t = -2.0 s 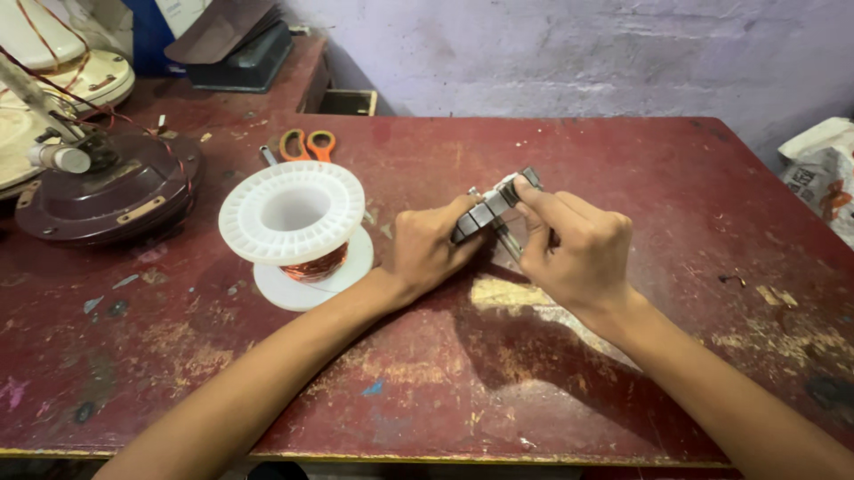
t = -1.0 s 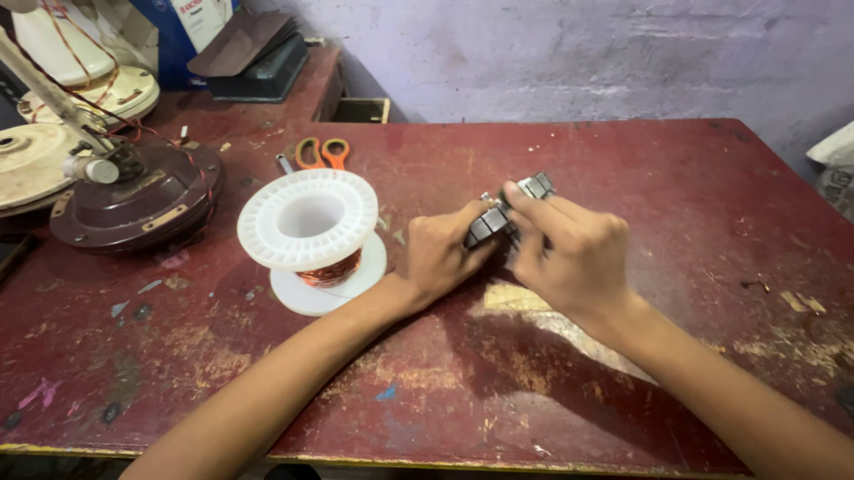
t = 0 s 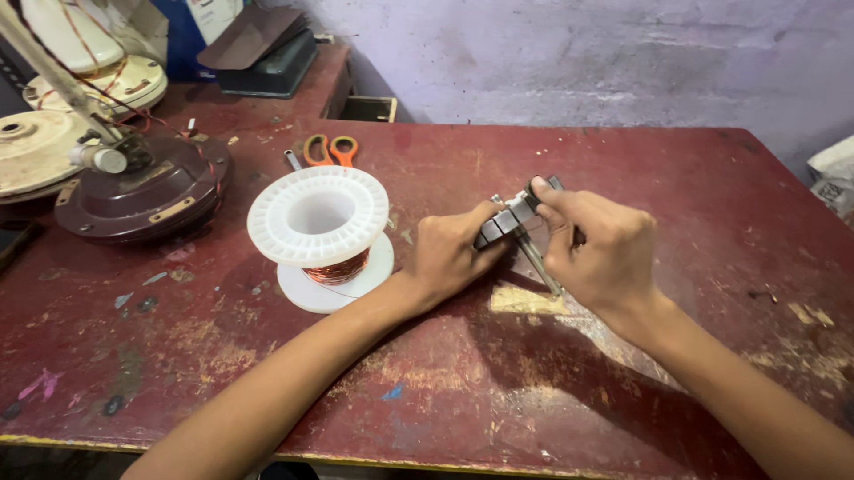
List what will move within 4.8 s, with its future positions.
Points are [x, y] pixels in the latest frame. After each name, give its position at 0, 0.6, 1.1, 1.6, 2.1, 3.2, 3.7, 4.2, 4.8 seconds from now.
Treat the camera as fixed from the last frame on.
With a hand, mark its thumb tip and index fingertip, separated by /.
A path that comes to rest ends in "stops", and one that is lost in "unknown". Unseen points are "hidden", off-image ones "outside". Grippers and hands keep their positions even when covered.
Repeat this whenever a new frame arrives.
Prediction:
left hand: [507, 243]/[502, 212] [508, 243]/[501, 213] [508, 241]/[498, 216] [506, 242]/[484, 215] [505, 247]/[489, 216] [501, 244]/[502, 201] [508, 240]/[496, 218] [516, 255]/[495, 235] [511, 247]/[504, 217]
right hand: [553, 213]/[538, 198] [549, 212]/[534, 199] [540, 243]/[513, 215] [547, 225]/[523, 205] [545, 237]/[526, 213] [564, 236]/[530, 215] [549, 232]/[515, 205] [551, 229]/[528, 205] [554, 218]/[530, 202]

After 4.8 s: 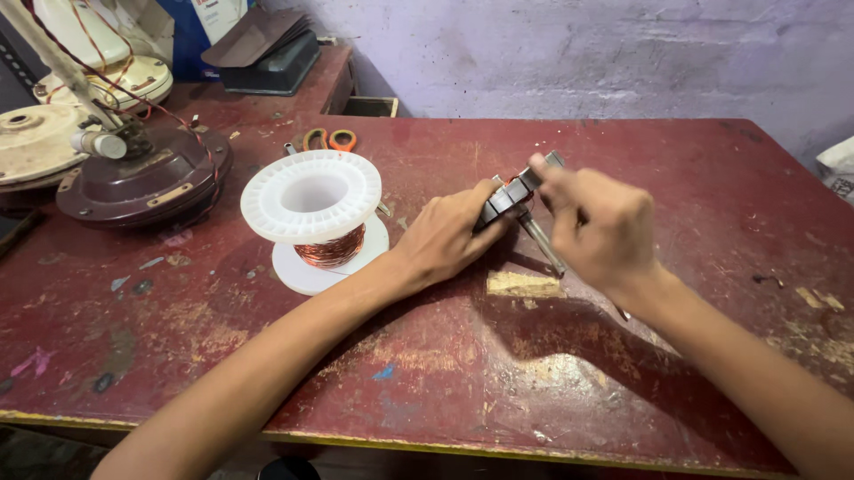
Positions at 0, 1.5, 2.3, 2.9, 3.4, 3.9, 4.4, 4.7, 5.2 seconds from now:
left hand: [504, 221]/[498, 191] [498, 222]/[490, 188] [502, 222]/[489, 196] [501, 225]/[488, 199] [505, 226]/[496, 195] [496, 236]/[478, 218] [500, 227]/[489, 202] [497, 232]/[476, 210] [496, 238]/[473, 213]
right hand: [548, 188]/[523, 170] [540, 191]/[516, 173] [558, 177]/[531, 162] [548, 193]/[526, 176] [549, 191]/[526, 177] [566, 172]/[556, 153] [560, 198]/[524, 182] [542, 212]/[502, 195] [558, 174]/[540, 154]

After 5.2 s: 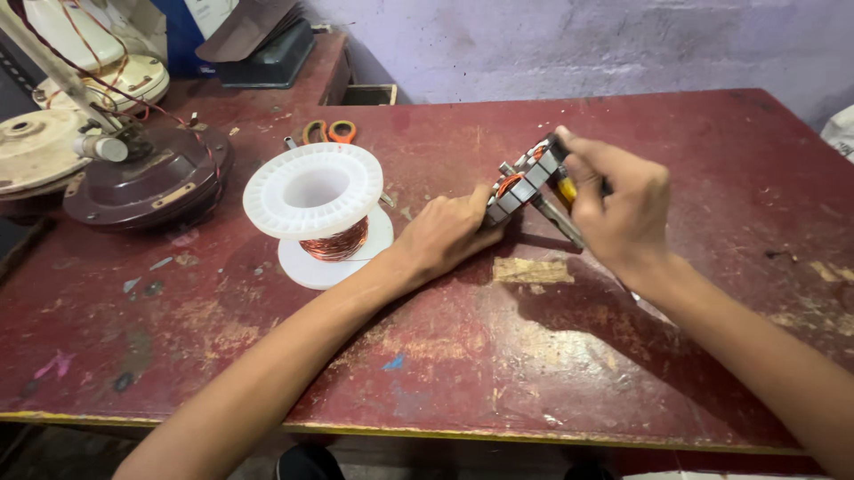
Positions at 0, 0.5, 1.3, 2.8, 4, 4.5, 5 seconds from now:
left hand: [500, 230]/[475, 205] [505, 219]/[479, 201] [506, 222]/[481, 204] [496, 223]/[481, 197] [498, 228]/[480, 201] [497, 225]/[479, 199] [513, 213]/[492, 183]
right hand: [561, 161]/[542, 142] [534, 219]/[489, 207] [552, 182]/[533, 166] [548, 199]/[502, 194] [557, 190]/[524, 188] [542, 208]/[503, 199] [571, 156]/[564, 142]

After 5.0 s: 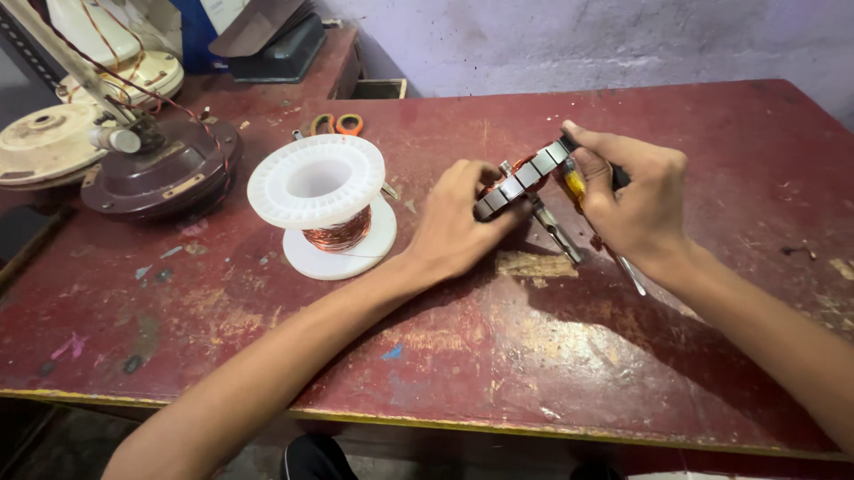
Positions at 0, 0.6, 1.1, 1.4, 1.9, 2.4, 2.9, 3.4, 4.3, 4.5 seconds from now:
dark flexible strip: [619, 177] hidden hidden hidden hidden hidden hidden hidden [616, 185] [608, 209]
left hand: [519, 207]/[498, 177] [515, 216]/[511, 184] [515, 217]/[504, 185] [512, 213]/[505, 185] [515, 216]/[500, 192] [514, 218]/[501, 192] stops
right hand: [580, 148]/[573, 134] [559, 189]/[517, 176] [563, 187]/[523, 159] [541, 199]/[502, 182] [553, 222]/[513, 182] [547, 236]/[508, 193] [549, 189]/[515, 173] [571, 175]/[538, 151] [582, 162]/[572, 149] [571, 176]/[564, 154]

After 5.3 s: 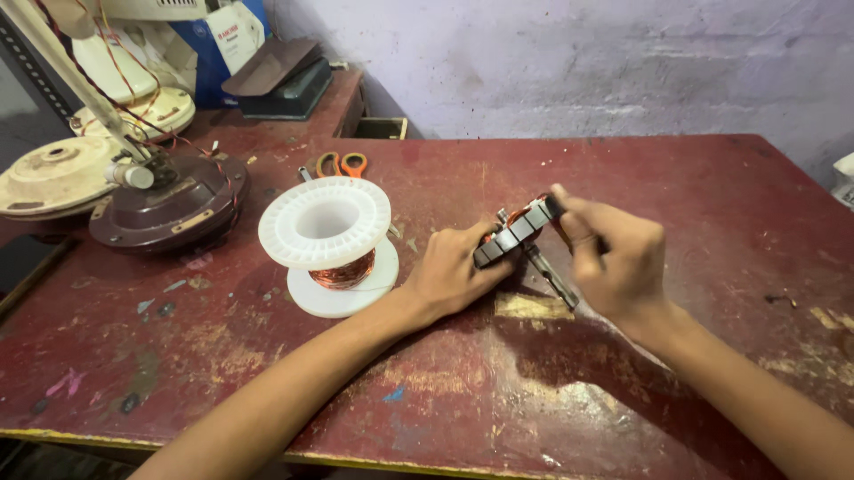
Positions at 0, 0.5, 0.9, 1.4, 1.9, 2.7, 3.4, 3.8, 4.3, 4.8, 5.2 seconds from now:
dark flexible strip: [602, 245] [603, 240] [603, 235] [604, 230] [598, 229] [589, 228] [606, 219] [612, 216] [620, 229] [633, 250] [633, 250]
left hand: [509, 260]/[508, 222] [506, 256]/[500, 229] [507, 258]/[504, 226] [507, 259]/[508, 224] [507, 259]/[509, 229] [506, 261]/[505, 224] [506, 256]/[505, 221] [512, 255]/[508, 223] [506, 253]/[498, 234] [503, 248]/[490, 198] [489, 256]/[519, 189]
right hand: [568, 211]/[554, 197] [533, 259]/[495, 232] [556, 221]/[529, 199] [577, 200]/[571, 185] [538, 246]/[507, 231] [572, 203]/[563, 189] [561, 245]/[518, 218] [619, 232]/[614, 221] [559, 250]/[550, 181] [620, 224]/[629, 206] [577, 330]/[576, 319]

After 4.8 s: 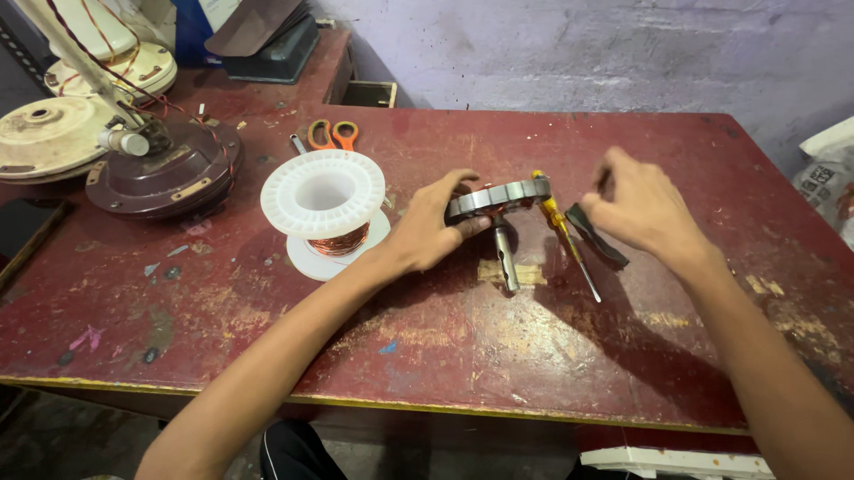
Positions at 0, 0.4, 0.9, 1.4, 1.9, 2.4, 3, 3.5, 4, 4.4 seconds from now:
round metal motor stator with shaft: [498, 200] [505, 199] [506, 198] [505, 191] [491, 201] [487, 205] [479, 195] [477, 197] [522, 197] [519, 196]
left hand: [486, 223]/[476, 177] [474, 229]/[501, 171] [482, 230]/[505, 176] [509, 240]/[520, 197] [472, 220]/[477, 191] [480, 222]/[482, 177] [444, 197]/[440, 182] [443, 199]/[439, 189] [464, 220]/[494, 175] [455, 219]/[483, 177]
right hand: [590, 203]/[599, 187] [546, 294]/[547, 285] [526, 306]/[528, 283] [556, 215]/[544, 219] [572, 176]/[569, 198] [537, 225]/[532, 207] [556, 200]/[536, 192] [517, 218]/[529, 202] [566, 202]/[567, 192] [558, 200]/[564, 183]

